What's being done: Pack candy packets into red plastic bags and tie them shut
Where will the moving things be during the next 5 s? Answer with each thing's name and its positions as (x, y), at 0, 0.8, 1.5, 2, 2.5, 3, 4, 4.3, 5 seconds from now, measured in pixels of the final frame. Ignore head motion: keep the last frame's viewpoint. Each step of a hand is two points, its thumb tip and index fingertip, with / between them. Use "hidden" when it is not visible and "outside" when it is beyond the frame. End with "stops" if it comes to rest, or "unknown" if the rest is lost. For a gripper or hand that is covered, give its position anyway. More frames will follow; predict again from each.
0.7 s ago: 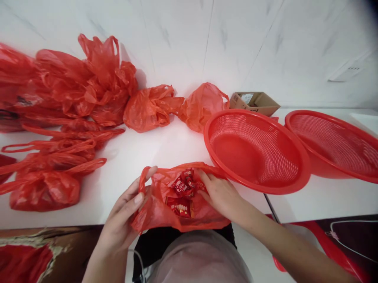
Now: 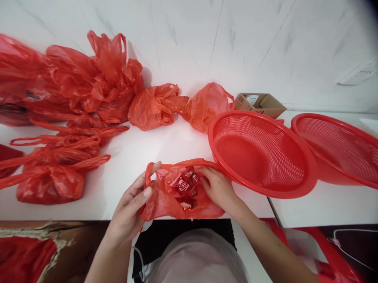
red plastic bag: (182, 191) (185, 189) (184, 189) (189, 197) (168, 195) (170, 152) (161, 229) (153, 223) (132, 208)
right hand: (204, 177)/(194, 171) (195, 185)/(194, 173) (202, 177)/(195, 167) (269, 177)/(271, 163) (289, 83)/(305, 30) (244, 71)/(247, 24) unknown

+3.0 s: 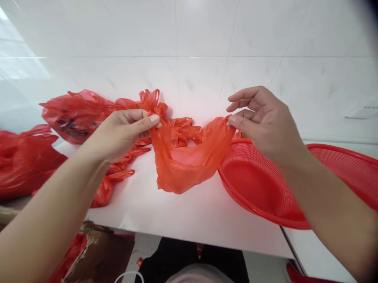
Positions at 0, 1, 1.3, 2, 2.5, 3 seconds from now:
red plastic bag: (186, 165) (173, 233) (167, 226) (153, 209) (164, 192) (169, 194)
left hand: (156, 122)/(161, 127) (216, 223)/(239, 221) unknown

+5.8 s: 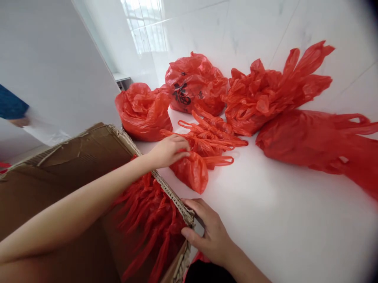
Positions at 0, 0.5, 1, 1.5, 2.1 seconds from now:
tied red plastic bag: (191, 169) (59, 197) hidden hidden hidden
left hand: (189, 153)/(187, 153) (80, 168)/(83, 171) unknown

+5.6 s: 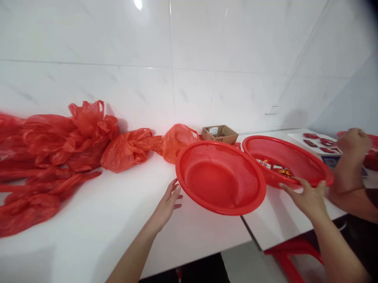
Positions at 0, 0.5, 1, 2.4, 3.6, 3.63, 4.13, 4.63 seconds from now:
red plastic bag: (178, 141) (178, 141) (178, 141) (178, 141) (168, 181) (170, 182) (173, 207) (192, 235)
red plastic colander: (220, 178) (246, 170) (281, 164) stops
white and red patterned candy packet: (263, 164) (263, 164) (263, 164) (263, 164) (263, 164) (203, 162) (206, 162) (164, 209)
left hand: (179, 184)/(179, 179) (215, 184)/(209, 173) (183, 207)/(184, 200) (162, 216)/(166, 215) (144, 193)/(144, 193) (143, 193)/(143, 194) (114, 195)/(123, 192) (126, 199)/(138, 197)

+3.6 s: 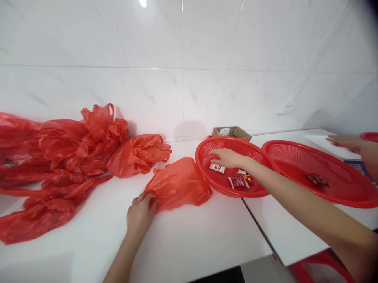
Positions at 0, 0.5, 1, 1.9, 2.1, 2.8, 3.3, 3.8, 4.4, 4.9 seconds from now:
red plastic bag: (178, 184) (182, 211) (200, 240) (206, 234) (205, 232) (201, 229) (206, 239) (197, 235) (200, 237) (201, 236)
white and red patterned candy packet: (217, 167) (219, 166) (186, 223) (188, 214) stops
red candy packet with white edges: (239, 182) (239, 182) (239, 182) (234, 177) (234, 176) (179, 230) stops
red and gold candy packet: (247, 178) (247, 178) (247, 178) (247, 178) (247, 178) (242, 180) (240, 181) (185, 216) (196, 229) (196, 229)
small orange-red candy: hidden hidden (237, 173) (237, 173) (237, 173) (237, 173) (237, 173) (237, 173) (222, 187) (208, 199)
left hand: (156, 199)/(156, 199) (132, 206)/(139, 201) (143, 210)/(154, 207) (142, 225)/(152, 221) (143, 232)/(151, 226) (145, 241)/(147, 250) (158, 247)/(161, 255) (146, 236)/(148, 237) (149, 251)/(154, 256) (154, 247)/(159, 248)
right hand: (213, 164)/(209, 158) (220, 168)/(213, 160) (198, 211)/(177, 206) unknown

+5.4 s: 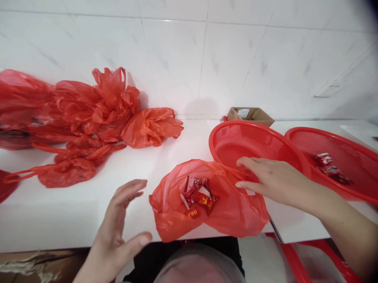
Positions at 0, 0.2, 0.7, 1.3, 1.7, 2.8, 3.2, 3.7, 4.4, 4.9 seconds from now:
red plastic bag: (207, 200) (211, 202) (209, 199) (184, 189) (160, 178) (162, 186) (163, 184) (163, 182) (171, 175) (173, 172)
left hand: (152, 228)/(148, 190) (167, 235)/(173, 205) (171, 200)/(171, 200) (98, 174)/(95, 184) (130, 128)/(159, 94) (171, 157)/(168, 160) (160, 152)/(169, 149) (126, 176)/(130, 186) (154, 159)/(154, 167) (161, 163)/(157, 161)
right hand: (237, 181)/(240, 170) (243, 178)/(244, 177) (245, 138)/(245, 138) (253, 124)/(252, 126) (209, 104)/(209, 102) (180, 136)/(173, 136) (168, 152)/(162, 152) (192, 156)/(191, 165) (184, 157)/(187, 161) (187, 160)/(188, 162)

